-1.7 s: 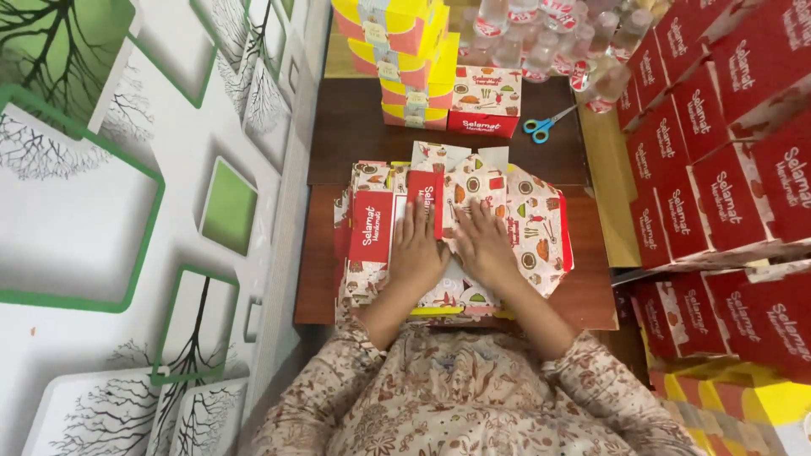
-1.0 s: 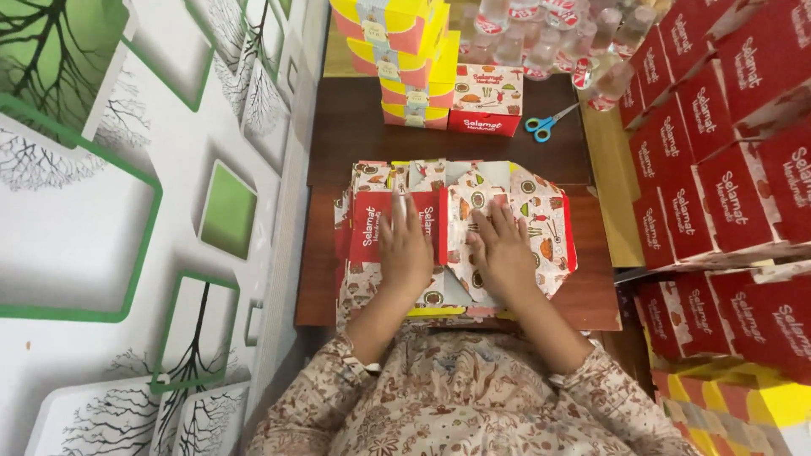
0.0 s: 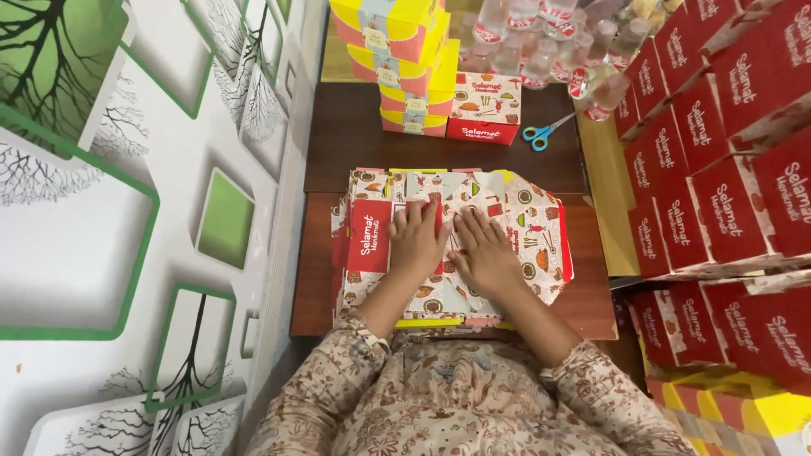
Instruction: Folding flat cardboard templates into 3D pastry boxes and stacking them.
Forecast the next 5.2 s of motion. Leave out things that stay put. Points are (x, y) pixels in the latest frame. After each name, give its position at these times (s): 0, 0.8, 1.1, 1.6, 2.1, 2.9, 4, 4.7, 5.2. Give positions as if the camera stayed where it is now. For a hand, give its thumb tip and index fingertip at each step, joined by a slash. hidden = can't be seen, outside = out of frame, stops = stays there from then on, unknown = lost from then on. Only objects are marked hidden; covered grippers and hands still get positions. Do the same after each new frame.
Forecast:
red food-print pastry box: (456, 241) (458, 242) (457, 244) (459, 243) (459, 244) (454, 241) (481, 243) (502, 234) (457, 250)
left hand: (448, 224)/(434, 203) (470, 220)/(477, 220) (473, 228)/(489, 210) (478, 198)/(497, 180) (482, 213)/(507, 200) (448, 247)/(409, 217) (404, 253)/(404, 229) (483, 281)/(468, 238) (393, 257)/(375, 232)
right hand: (447, 255)/(457, 220) (457, 264)/(452, 249) (460, 266)/(453, 250) (457, 263)/(452, 250) (455, 264)/(453, 251) (433, 294)/(453, 239) (470, 289)/(467, 265) (469, 303)/(470, 275) (442, 299)/(433, 270)

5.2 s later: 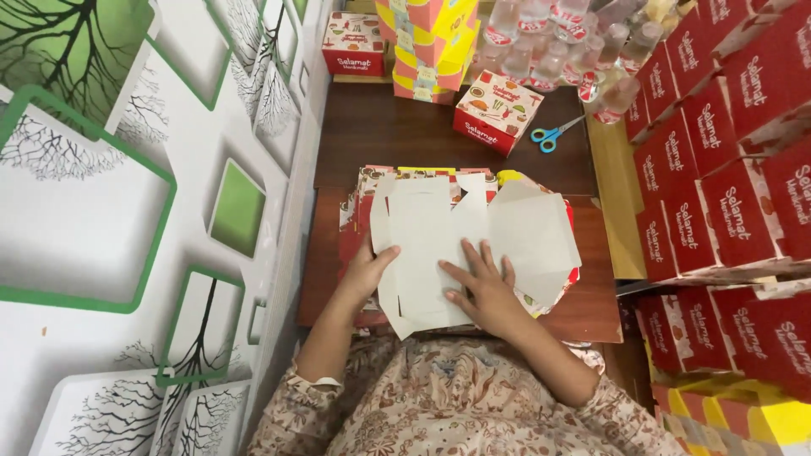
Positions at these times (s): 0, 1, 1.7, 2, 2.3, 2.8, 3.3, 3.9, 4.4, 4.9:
red food-print pastry box: (463, 247) (472, 242) (483, 234) (479, 229) (479, 223) (469, 222) (461, 222) (459, 220) (458, 222) (477, 221)
left hand: (399, 251)/(383, 227) (429, 261)/(418, 212) (427, 293)/(449, 244) (425, 306)/(447, 259) (435, 264)/(443, 249) (442, 255)/(436, 244) (443, 265)/(440, 247) (374, 270)/(392, 260) (429, 259)/(429, 259) (451, 266)/(463, 246)
right hand: (446, 295)/(439, 266) (469, 295)/(470, 260) (519, 283)/(511, 274) (509, 272)/(511, 267) (511, 270)/(516, 270) (514, 263)/(509, 266) (475, 261)/(468, 262) (470, 261)/(469, 257) stops

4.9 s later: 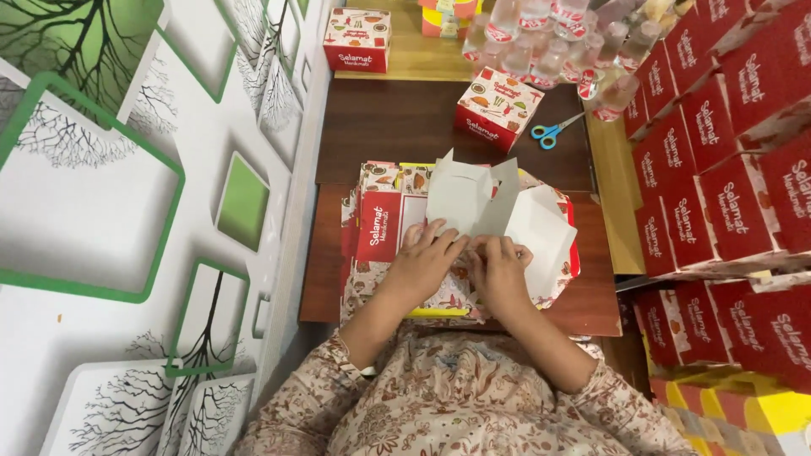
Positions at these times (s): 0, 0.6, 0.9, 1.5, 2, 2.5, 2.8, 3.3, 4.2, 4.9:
red food-print pastry box: (479, 215) (452, 240) (439, 243) (440, 231) (442, 230) (451, 224) (451, 225) (456, 223) (457, 225) (467, 238)
left hand: (453, 260)/(464, 240) (413, 204)/(418, 204) (424, 190)/(458, 174) (486, 276)/(487, 258) (462, 298)/(480, 263) (455, 257)/(461, 252) (462, 262)/(465, 256) (438, 267)/(454, 253) (458, 266)/(456, 266) (424, 259)/(443, 226)
right hand: (475, 255)/(476, 252) (509, 249)/(508, 242) (474, 280)/(470, 267) (548, 263)/(527, 250) (530, 262)/(518, 256) (515, 261)/(521, 258) (497, 261)/(503, 261) (493, 259)/(495, 250) (481, 259)/(488, 260) (521, 246)/(534, 227)

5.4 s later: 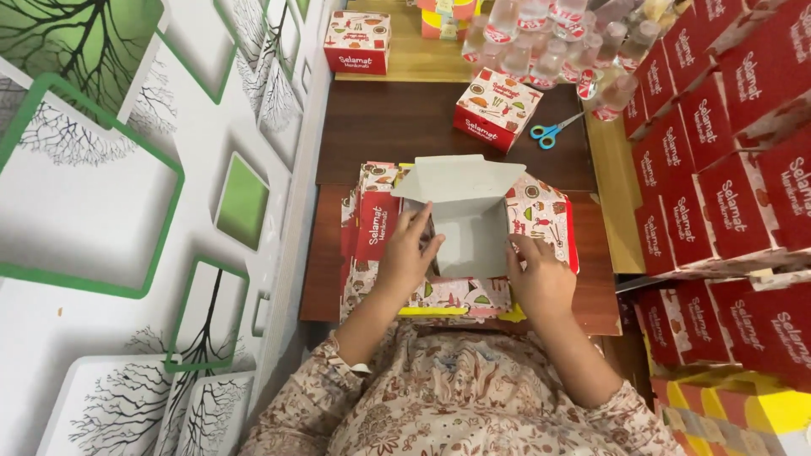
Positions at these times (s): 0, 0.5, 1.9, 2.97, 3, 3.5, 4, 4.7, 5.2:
left hand: (445, 238)/(431, 204) (391, 188)/(393, 193) (425, 259)/(425, 222) (433, 274)/(439, 265) (434, 275)/(439, 266) (428, 278)/(436, 269) (432, 275)/(437, 263) (433, 274)/(438, 265) (429, 269)/(435, 262)
right hand: (508, 252)/(511, 242) (535, 179)/(541, 171) (525, 262)/(513, 233) (504, 277)/(506, 270) (505, 277)/(506, 270) (506, 283)/(512, 275) (504, 274)/(508, 268) (507, 270)/(509, 256) (502, 264)/(503, 260)

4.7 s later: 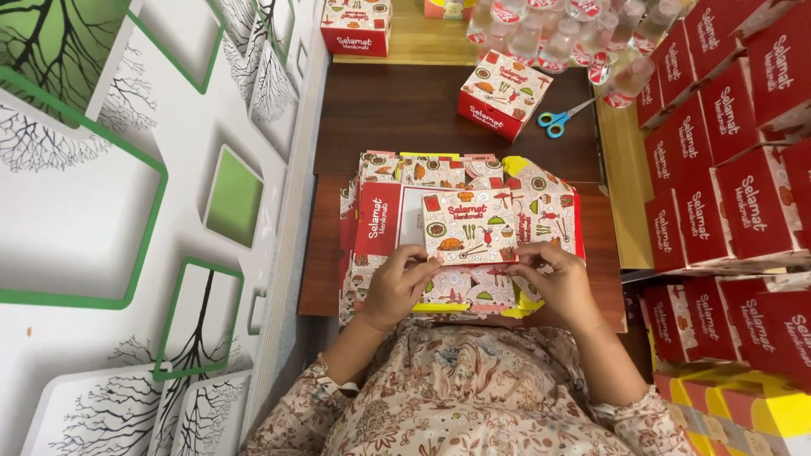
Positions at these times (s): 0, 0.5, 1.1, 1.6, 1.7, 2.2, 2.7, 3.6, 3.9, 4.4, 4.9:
red food-print pastry box: (469, 227) (467, 226) (536, 81) (513, 68) (513, 68) (485, 54) (448, 53) (449, 62) stops
red food-print pastry box: (503, 94) (503, 94) (503, 94) (503, 94) (503, 94) (467, 86) (440, 93) (448, 111) stops
flat food-print box template: (400, 218) (400, 218) (400, 218) (400, 218) (400, 218) (400, 218) (400, 218) (400, 218) (456, 233) (458, 232) (467, 219)
left hand: (435, 271)/(440, 262) (431, 267)/(437, 260) (411, 249)/(410, 226) (412, 249)/(410, 225) (412, 249)/(412, 225) (411, 252)/(411, 226) (413, 250)/(409, 224) (398, 245)/(359, 221) (398, 254)/(362, 231) (400, 252)/(358, 225) (373, 236)/(346, 204)
right hand: (511, 268)/(514, 254) (506, 262)/(507, 258) (565, 122)/(570, 120) (523, 110)/(545, 102) (512, 125)/(567, 84) (508, 116)/(527, 52) (499, 102)/(499, 47) (545, 265)/(583, 240) (548, 264)/(582, 244) (553, 267)/(580, 250) (585, 252)/(599, 231)

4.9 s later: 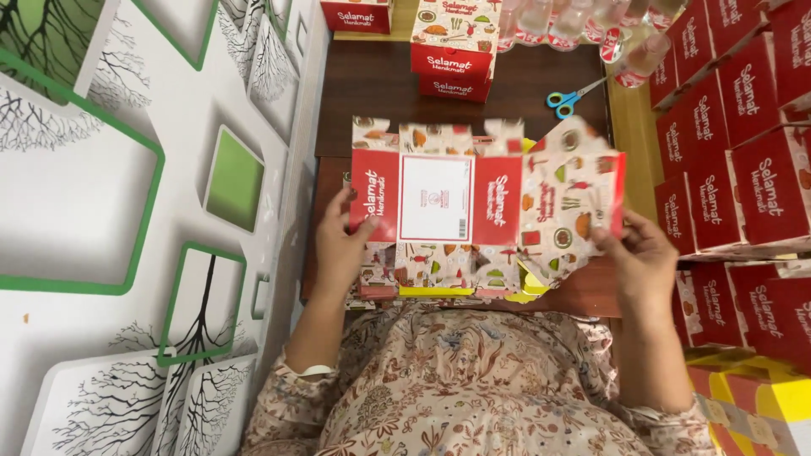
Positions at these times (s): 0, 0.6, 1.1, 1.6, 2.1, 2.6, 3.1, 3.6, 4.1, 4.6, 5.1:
flat food-print box template: (474, 200) (477, 209) (483, 228) (461, 222) (461, 226) (493, 221) (494, 221) (532, 211) (536, 218) (528, 215) (484, 219)
left hand: (376, 218)/(348, 186) (360, 209)/(365, 189) (442, 237)/(447, 203) (439, 238)/(442, 210) (457, 242)/(435, 207) (445, 252)/(422, 198) (426, 216)/(414, 198) (480, 243)/(497, 223) (508, 280)/(503, 214) (521, 306)/(548, 290) (439, 305)/(460, 240)
right hand: (594, 235)/(608, 213) (607, 213)/(620, 185) (604, 212)/(558, 181) (449, 253)/(464, 212) (447, 278)/(467, 214) (583, 249)/(640, 205) (521, 281)/(521, 249) (499, 319)/(489, 253) (505, 300)/(484, 248) (500, 290)/(470, 249) (527, 294)/(505, 264)

